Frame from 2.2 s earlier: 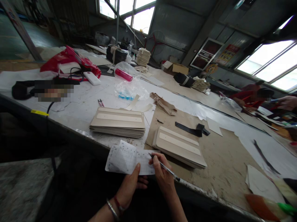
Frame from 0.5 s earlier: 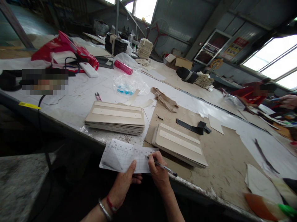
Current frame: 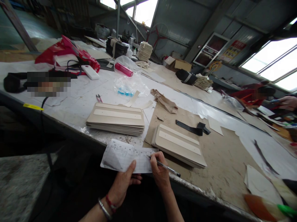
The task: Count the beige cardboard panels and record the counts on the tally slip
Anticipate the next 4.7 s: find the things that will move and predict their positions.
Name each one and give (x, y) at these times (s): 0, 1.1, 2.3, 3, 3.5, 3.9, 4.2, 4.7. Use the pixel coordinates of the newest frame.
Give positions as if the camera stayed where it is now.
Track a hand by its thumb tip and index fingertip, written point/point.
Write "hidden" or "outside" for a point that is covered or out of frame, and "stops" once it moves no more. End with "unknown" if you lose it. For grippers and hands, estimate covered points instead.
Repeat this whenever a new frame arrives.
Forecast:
white tally slip booklet: (127, 157) (127, 158) (130, 165) (133, 161) (135, 162) stops
black and clear pen: (164, 166) (162, 167) (181, 197) (166, 175) (168, 173) (168, 172) (173, 177) (170, 175)
left hand: (137, 162)/(139, 165) (136, 163)/(137, 162) (132, 172)/(134, 167) (139, 169)/(138, 164) (139, 167)/(139, 165) (140, 166)/(138, 163) (140, 167)/(138, 162) (138, 164)/(139, 164)
right hand: (154, 156)/(153, 161) (153, 157)/(152, 161) (165, 178)/(163, 183) (157, 165)/(155, 164) (160, 162)/(156, 167) (161, 162)/(157, 167) (162, 164)/(159, 166) (162, 164)/(158, 168)

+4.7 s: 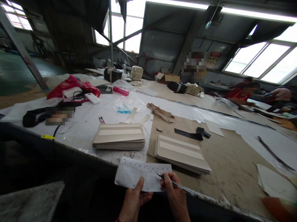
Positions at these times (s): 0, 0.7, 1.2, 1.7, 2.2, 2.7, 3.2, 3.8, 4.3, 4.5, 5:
black and clear pen: (174, 184) (175, 182) (173, 180) (173, 176) (174, 178) (172, 178) (180, 178) (172, 177) stops
right hand: (165, 174)/(163, 180) (163, 174)/(162, 172) (161, 169)/(161, 175) (163, 166)/(163, 174) (164, 168)/(162, 173) (161, 168)/(159, 171) (166, 167)/(166, 173) (160, 168)/(160, 173) stops

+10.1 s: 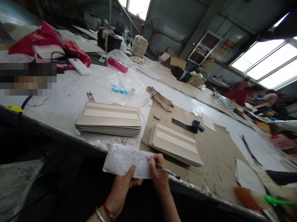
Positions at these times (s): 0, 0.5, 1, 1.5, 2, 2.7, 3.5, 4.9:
black and clear pen: (164, 170) (158, 168) stops
right hand: (152, 158)/(152, 162) (147, 158)/(146, 162) (145, 157)/(145, 162) (146, 157)/(146, 161) stops

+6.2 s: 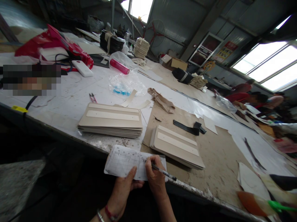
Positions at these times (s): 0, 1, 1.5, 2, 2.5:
white tally slip booklet: (135, 164) (134, 163) (133, 169) (130, 167) (125, 163)
black and clear pen: (160, 170) (178, 170) (186, 194) (201, 210) (195, 208)
left hand: (138, 167)/(137, 165) (137, 169)/(137, 166) (135, 175)/(136, 171) (131, 175)/(131, 169) (125, 170)/(127, 165)
right hand: (150, 159)/(149, 164) (165, 156)/(162, 163) (172, 176)/(168, 181) (182, 184)/(179, 179) (174, 183)/(173, 177)

